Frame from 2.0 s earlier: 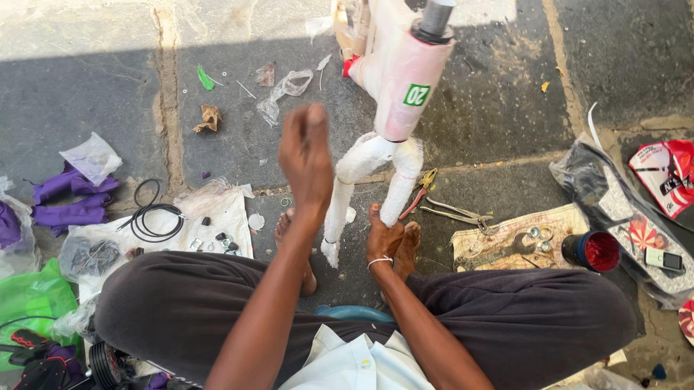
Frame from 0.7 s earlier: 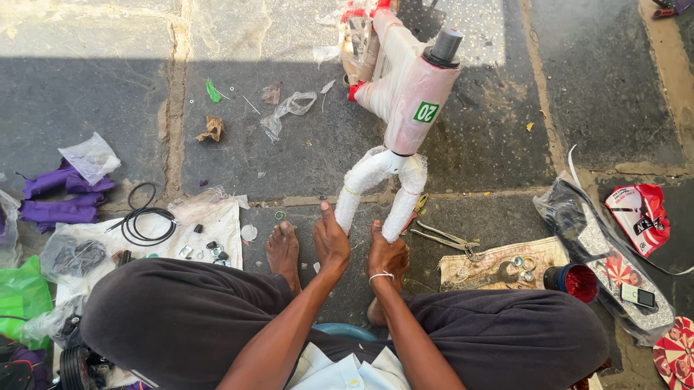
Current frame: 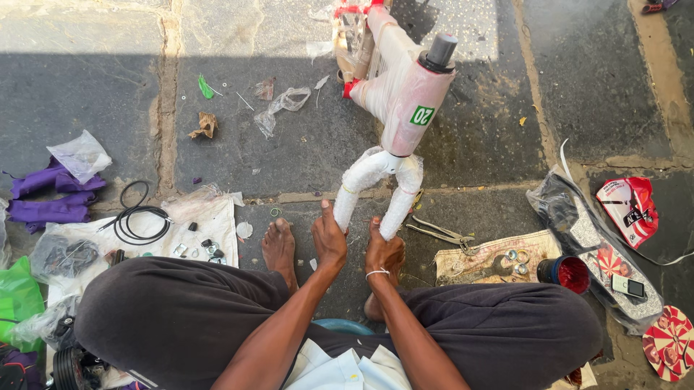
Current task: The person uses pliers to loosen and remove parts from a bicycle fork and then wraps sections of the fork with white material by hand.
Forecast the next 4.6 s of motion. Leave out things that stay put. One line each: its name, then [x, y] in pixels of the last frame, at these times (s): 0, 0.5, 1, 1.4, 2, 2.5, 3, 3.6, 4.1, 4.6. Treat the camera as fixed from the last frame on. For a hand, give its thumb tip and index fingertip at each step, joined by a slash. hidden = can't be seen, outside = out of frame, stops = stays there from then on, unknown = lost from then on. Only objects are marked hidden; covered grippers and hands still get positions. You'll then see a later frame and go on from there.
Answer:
plastic-wrapped bicycle frame with white fork: [408, 110] [384, 164] [374, 180] [377, 170] [379, 182] [374, 182] [367, 169] [373, 180] stops
silver groove-joint pliers: [442, 233] [442, 233] [442, 233] [442, 233] [442, 233] [437, 226] [508, 166] [457, 230] [403, 226] [408, 213]
left hand: [323, 203]/[345, 229] [319, 210]/[340, 229] [326, 190]/[327, 193] [382, 212]/[365, 195] [381, 228]/[361, 216] [377, 225]/[360, 209] [371, 214]/[354, 203] [412, 263]/[418, 253] [396, 218]/[408, 233] [368, 208]/[371, 207]
right hand: [375, 220]/[371, 244] [359, 236]/[360, 252] [361, 255]/[403, 233] [365, 246]/[371, 243] [434, 231]/[434, 238] [450, 221]/[451, 222] [513, 173]/[502, 174] [498, 295]/[474, 295] [406, 320]/[397, 312] [445, 288]/[408, 269]

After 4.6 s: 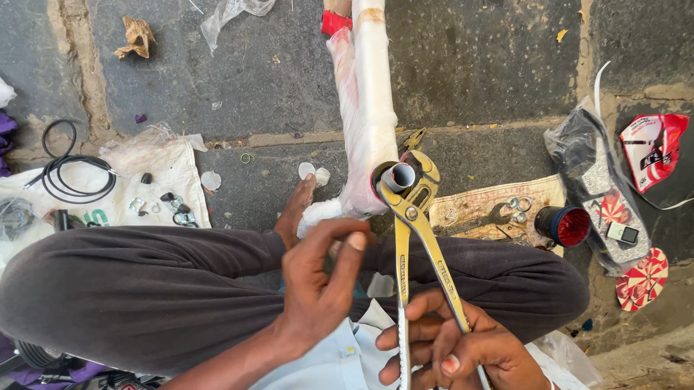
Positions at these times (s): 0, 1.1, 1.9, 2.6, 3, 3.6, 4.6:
plastic-wrapped bicycle frame with white fork: [370, 163] [365, 160] [368, 159] [378, 156] [383, 146] [398, 140] [394, 92]
silver groove-joint pliers: [416, 238] [400, 243] [394, 252] [430, 268] [444, 309] [548, 357] outside
left hand: [362, 237]/[365, 227] [382, 215]/[364, 181] [383, 216]/[361, 178] [386, 202]/[371, 185] [391, 205]/[378, 179] [400, 208]/[386, 176] [400, 165]/[377, 131]
right hand: [458, 363]/[410, 314] [417, 338]/[384, 352] [405, 343]/[370, 361] [427, 336]/[386, 347] [436, 383]/[393, 369] [520, 377]/[462, 360] outside/[450, 382]

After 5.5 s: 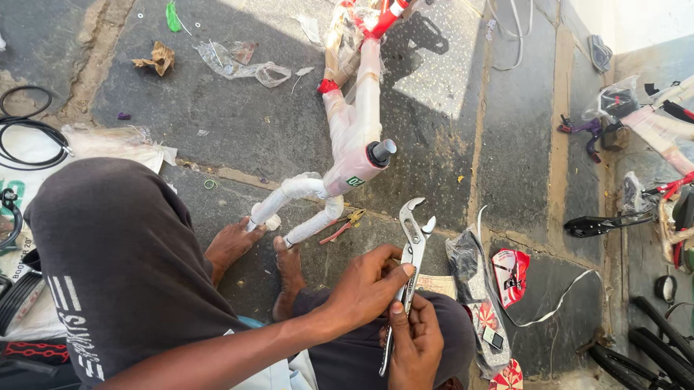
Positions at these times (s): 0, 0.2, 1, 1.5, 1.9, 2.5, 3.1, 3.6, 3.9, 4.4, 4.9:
silver groove-joint pliers: [410, 265] [397, 253] [458, 212] [452, 181] [445, 182] stops
left hand: [412, 265]/[405, 259] [409, 269]/[399, 265] [454, 204]/[474, 213] [444, 172]/[459, 166] [435, 173]/[446, 164] stops
right hand: [396, 305]/[397, 297] [384, 307]/[399, 284] [452, 280]/[481, 250] [487, 231]/[487, 190] [486, 223]/[475, 180] [486, 212]/[478, 178] [483, 205]/[485, 177] [485, 216]/[481, 168] [480, 212]/[479, 166] [478, 209]/[478, 163] [475, 209]/[480, 163]

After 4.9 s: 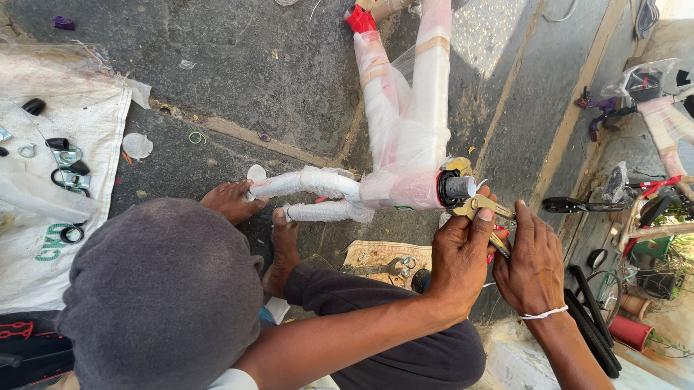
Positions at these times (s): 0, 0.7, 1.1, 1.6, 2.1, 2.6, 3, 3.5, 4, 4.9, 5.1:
plastic-wrapped bicycle frame with white fork: [402, 173] [402, 173] [402, 173] [401, 172] [399, 172] [404, 169] [406, 168] [399, 174] [400, 177] [403, 163] [407, 160]
silver groove-joint pliers: [484, 211] [486, 211] [486, 211] [480, 205] [475, 209] [476, 210] [477, 206] [479, 202] [478, 202] [470, 199] [470, 198]
left hand: [487, 212]/[492, 193] [487, 213]/[494, 196] [487, 215]/[497, 200] [496, 178]/[499, 215] [495, 180]/[495, 208] [497, 179]/[498, 216] [489, 183]/[505, 209] [489, 178]/[505, 186] [506, 185]/[507, 190] [489, 169]/[486, 204] [490, 171]/[483, 212]
right hand: [497, 246]/[524, 202] [501, 246]/[518, 213] [502, 241]/[518, 219] [504, 242]/[515, 230] [492, 248]/[509, 234] [489, 254]/[508, 236] [486, 249]/[508, 222] [493, 229]/[513, 187] [488, 212]/[503, 190] [480, 242]/[497, 227] [474, 248]/[498, 233]

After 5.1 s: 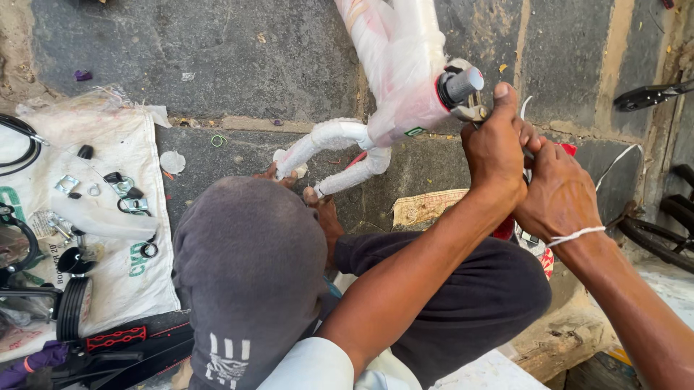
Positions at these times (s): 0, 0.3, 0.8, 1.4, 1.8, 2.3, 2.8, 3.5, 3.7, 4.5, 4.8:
plastic-wrapped bicycle frame with white fork: [406, 103] [406, 105] [400, 127] [395, 117] [401, 102] [397, 109] [395, 139] [392, 87] [391, 74] stops
silver groove-joint pliers: [488, 121] [495, 123] [484, 116] [482, 117] [483, 128] [488, 117] [478, 121] [476, 125] [480, 150] [493, 210] [465, 202]
left hand: [499, 83]/[505, 131] [492, 90]/[512, 125] [478, 81]/[510, 98] [484, 73]/[501, 110] [502, 89]/[509, 132] [486, 89]/[515, 108] [470, 74]/[498, 111] [493, 102]/[493, 151] [515, 144]/[511, 163] [430, 138]/[412, 117] [401, 141]/[374, 115]
right hand: [509, 174]/[534, 150] [511, 164]/[539, 143] [512, 122]/[519, 83] [507, 149]/[519, 116] [500, 185]/[524, 151] [515, 149]/[530, 115] [497, 128]/[504, 94] [496, 201]/[512, 182] [503, 219]/[514, 209] [461, 241]/[460, 245] [443, 234]/[442, 242]

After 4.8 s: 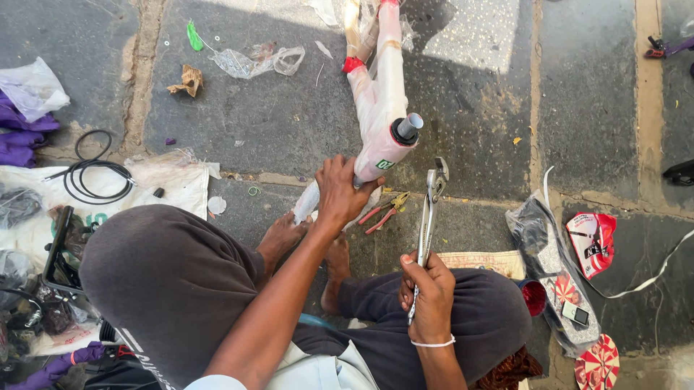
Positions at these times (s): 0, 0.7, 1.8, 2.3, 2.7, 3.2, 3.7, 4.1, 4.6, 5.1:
silver groove-joint pliers: [427, 227] [419, 218] [431, 221] [440, 206] [413, 246] [448, 215] [476, 164] [463, 155] [463, 149] [464, 149]
left hand: [384, 182]/[362, 164] [387, 180]/[364, 166] [374, 181]/[355, 150] [427, 202]/[430, 206] [408, 219]/[408, 227] [443, 200]/[457, 211] [466, 162]/[478, 163] [449, 152]/[459, 149] [448, 149]/[460, 138] [448, 149]/[459, 139]
right hand: [407, 257]/[409, 265] [416, 247]/[401, 258] [431, 246]/[412, 255] [440, 247]/[424, 251] [406, 266]/[398, 269] [431, 265]/[454, 248] [508, 211]/[519, 167] [503, 197]/[501, 149] [504, 156]/[525, 125] [512, 166]/[511, 131]

